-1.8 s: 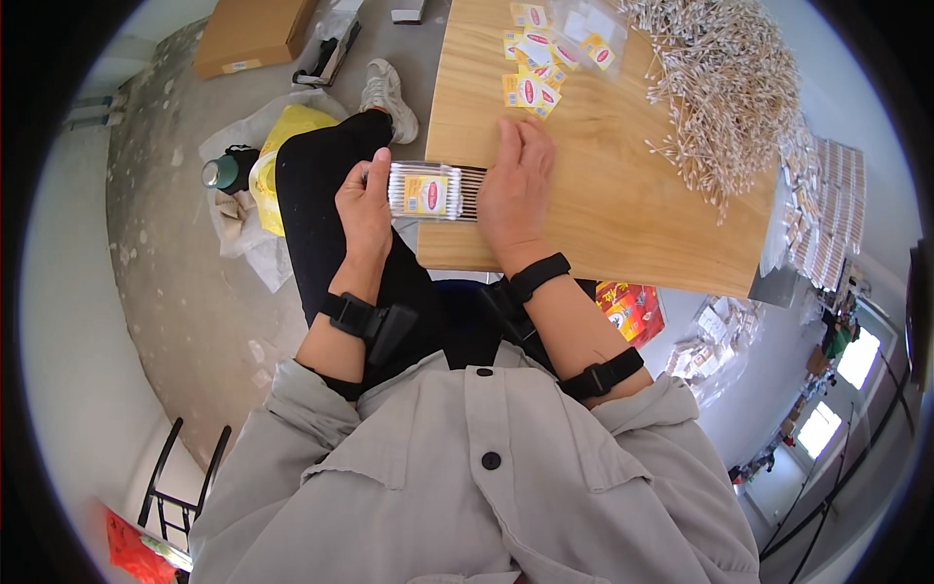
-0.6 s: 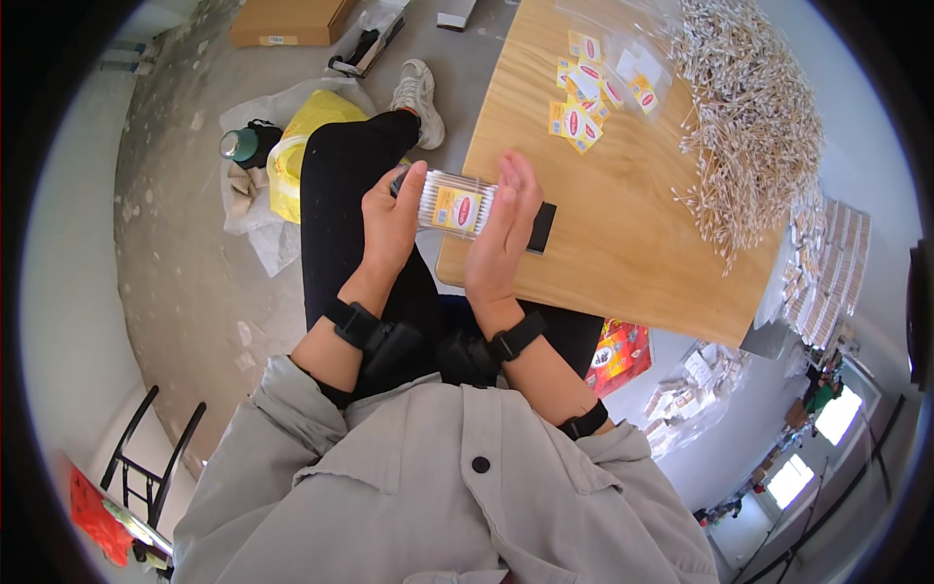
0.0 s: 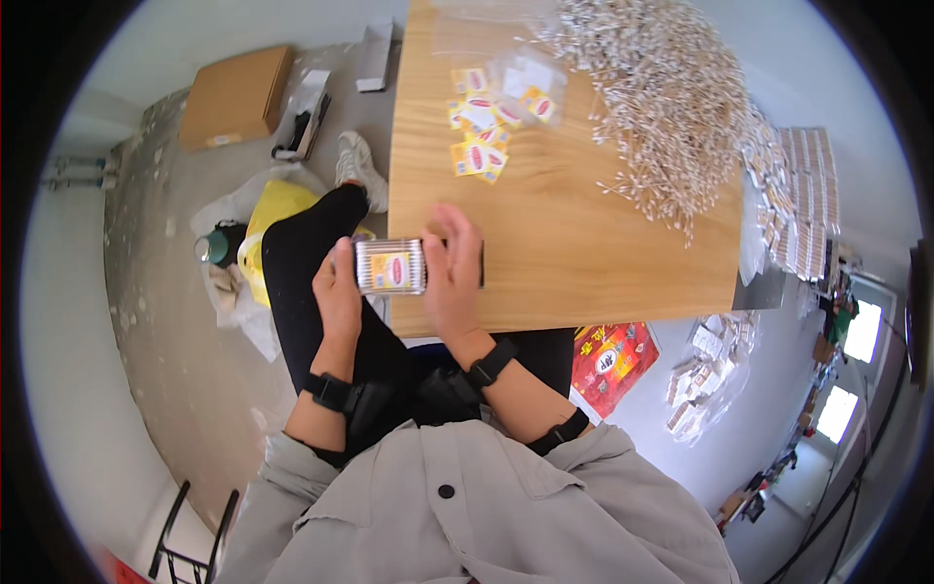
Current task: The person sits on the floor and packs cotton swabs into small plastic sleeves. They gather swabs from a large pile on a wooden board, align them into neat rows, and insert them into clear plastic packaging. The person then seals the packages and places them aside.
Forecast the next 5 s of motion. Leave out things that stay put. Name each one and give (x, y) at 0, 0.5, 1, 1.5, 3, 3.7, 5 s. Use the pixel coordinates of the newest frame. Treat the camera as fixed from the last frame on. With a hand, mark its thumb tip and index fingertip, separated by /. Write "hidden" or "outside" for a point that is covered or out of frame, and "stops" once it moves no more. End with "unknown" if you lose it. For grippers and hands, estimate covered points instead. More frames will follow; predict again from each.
left hand: (343, 242)/(363, 242) (393, 271)/(370, 238) (544, 261)/(551, 202) (519, 261)/(534, 221) (537, 289)/(539, 238) (514, 328)/(516, 264) (540, 295)/(536, 220)
right hand: (433, 237)/(442, 207) (617, 191)/(638, 176) (551, 238)/(556, 223) (589, 204)/(605, 189) (573, 236)/(577, 230) (561, 227)/(564, 217) (562, 222)/(568, 215)

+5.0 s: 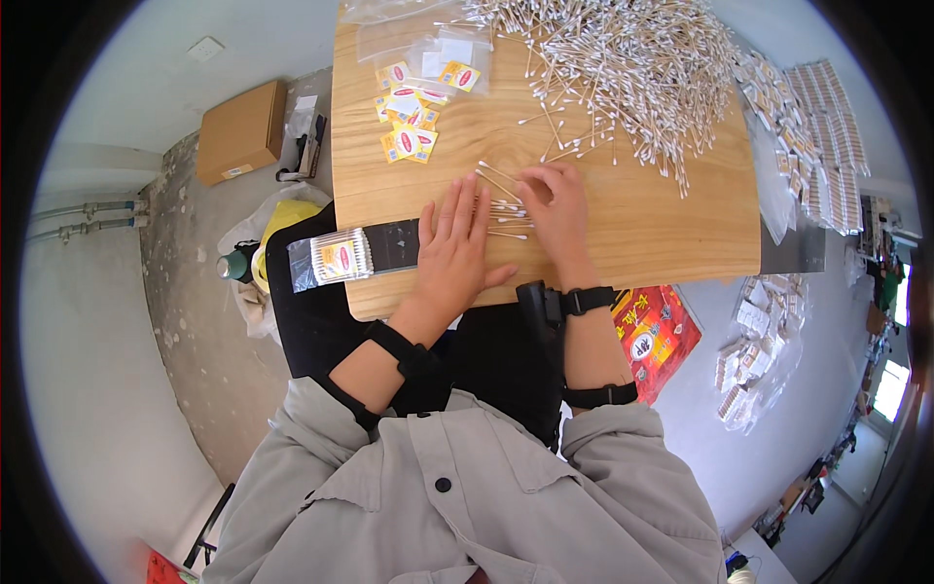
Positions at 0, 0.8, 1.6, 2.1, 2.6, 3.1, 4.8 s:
left hand: (511, 269)/(484, 189) (514, 267)/(488, 185) (514, 268)/(488, 192) (505, 291)/(490, 207) unknown
right hand: (522, 188)/(527, 180) (525, 192)/(533, 181) (552, 202)/(543, 181) (536, 214)/(542, 196) (527, 238)/(536, 232) (544, 222)/(556, 205) (555, 198)/(533, 172)

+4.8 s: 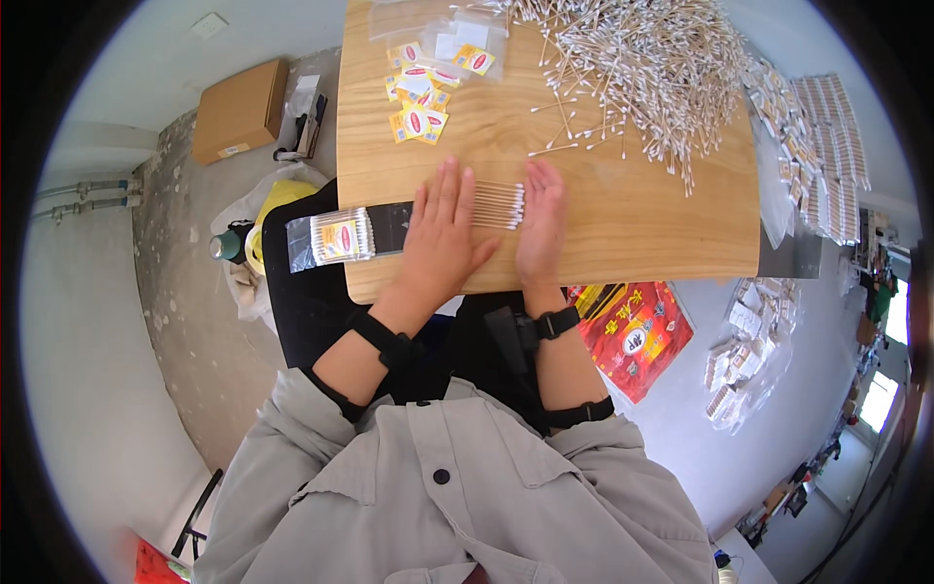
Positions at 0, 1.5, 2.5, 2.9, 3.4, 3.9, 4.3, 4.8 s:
clear plastic swab sleeve with yellow label: (334, 238) (334, 238) (334, 238) (349, 236) (357, 237) stops
bunch of cotton swabs: (492, 206) (427, 224) (415, 225) (414, 224) (409, 226) (404, 227) (388, 230) (374, 231)
left hand: (489, 237)/(467, 167) (468, 279)/(411, 204) (397, 251)/(346, 196) (309, 220)/(294, 217) (315, 212)/(331, 221) stops
right hand: (562, 187)/(540, 160) (463, 184)/(468, 153) (437, 182)/(433, 153) (439, 181)/(435, 151) unknown

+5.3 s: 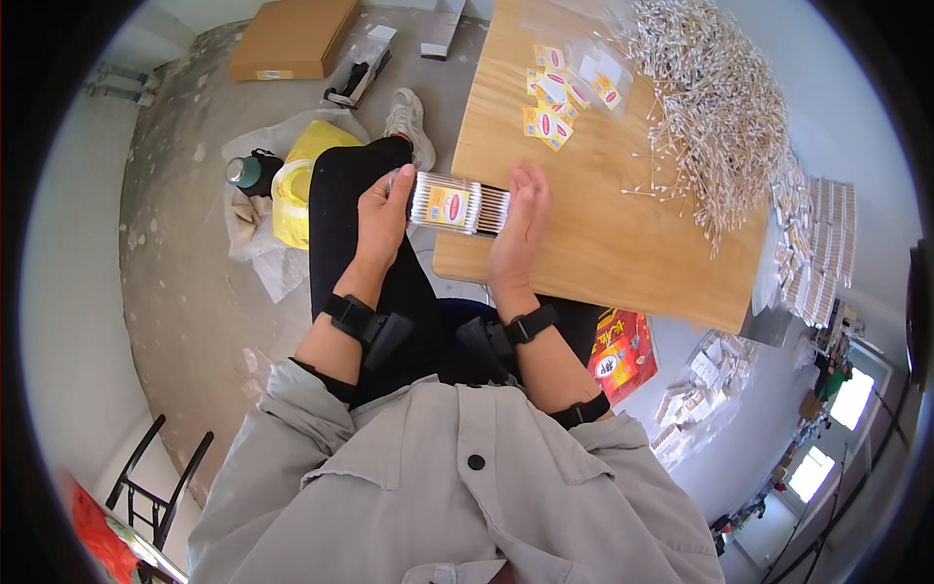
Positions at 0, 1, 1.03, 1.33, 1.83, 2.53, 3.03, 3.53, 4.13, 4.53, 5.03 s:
clear plastic swab sleeve with yellow label: (444, 203) (431, 200) (432, 201) (432, 201) (428, 198) (402, 189) (333, 196) (431, 238) (519, 270) (529, 262) (588, 281)
left hand: (407, 169)/(423, 185) (414, 171)/(425, 183) (414, 171)/(424, 183) (397, 194)/(398, 201) (436, 190)/(430, 186) (434, 193)/(430, 186) (359, 184)/(357, 166) (428, 211)/(432, 192) (443, 196)/(450, 181) (448, 183)/(461, 171) (492, 192)/(509, 179)
right hand: (531, 188)/(528, 166) (478, 180)/(483, 154) (479, 179)/(484, 154) (502, 179)/(496, 153) (498, 174)/(491, 147) (459, 163)/(453, 134) (417, 151)/(401, 111) (490, 234)/(492, 205) (524, 234)/(537, 224) (490, 262)/(511, 240) (557, 250)/(571, 242)

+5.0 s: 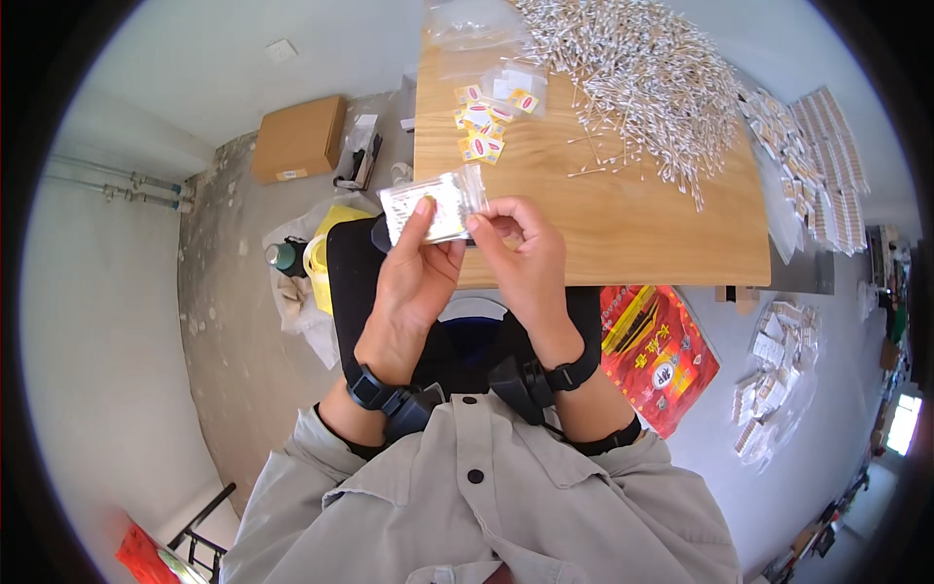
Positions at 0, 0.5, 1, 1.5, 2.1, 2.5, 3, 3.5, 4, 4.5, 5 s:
clear plastic swab sleeve with yellow label: (432, 209) (496, 243) (506, 248) (505, 252) (502, 257) (497, 254) (495, 254) (496, 245) (496, 242) (499, 245) (490, 247)
left hand: (417, 201)/(433, 190) (493, 255)/(490, 232) (490, 251)/(491, 234) (483, 253)/(486, 244) (496, 262)/(495, 254) (496, 253)/(493, 247) (488, 240)/(491, 243) (494, 259)/(488, 245) (497, 253)/(494, 237) (503, 253)/(499, 241) (499, 243)/(493, 245)
right hand: (470, 223)/(480, 213) (524, 246)/(521, 237) (525, 253)/(526, 246) (527, 255)/(528, 250) (511, 260)/(512, 254) (511, 253)/(511, 247) (512, 234)/(498, 241) (523, 221)/(498, 237) (508, 251)/(506, 233) (508, 254)/(508, 240) (511, 238)/(498, 242)

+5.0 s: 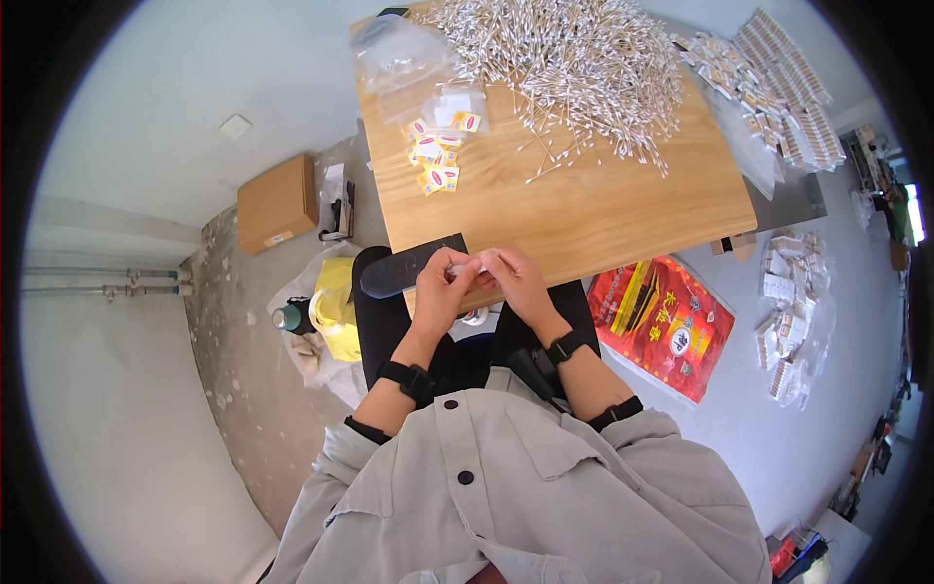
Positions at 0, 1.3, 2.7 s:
left hand: (476, 263)/(472, 266) (471, 269)/(472, 265) (475, 282)/(472, 264)
right hand: (485, 256)/(476, 262) (482, 277)/(479, 262) (486, 272)/(488, 263)

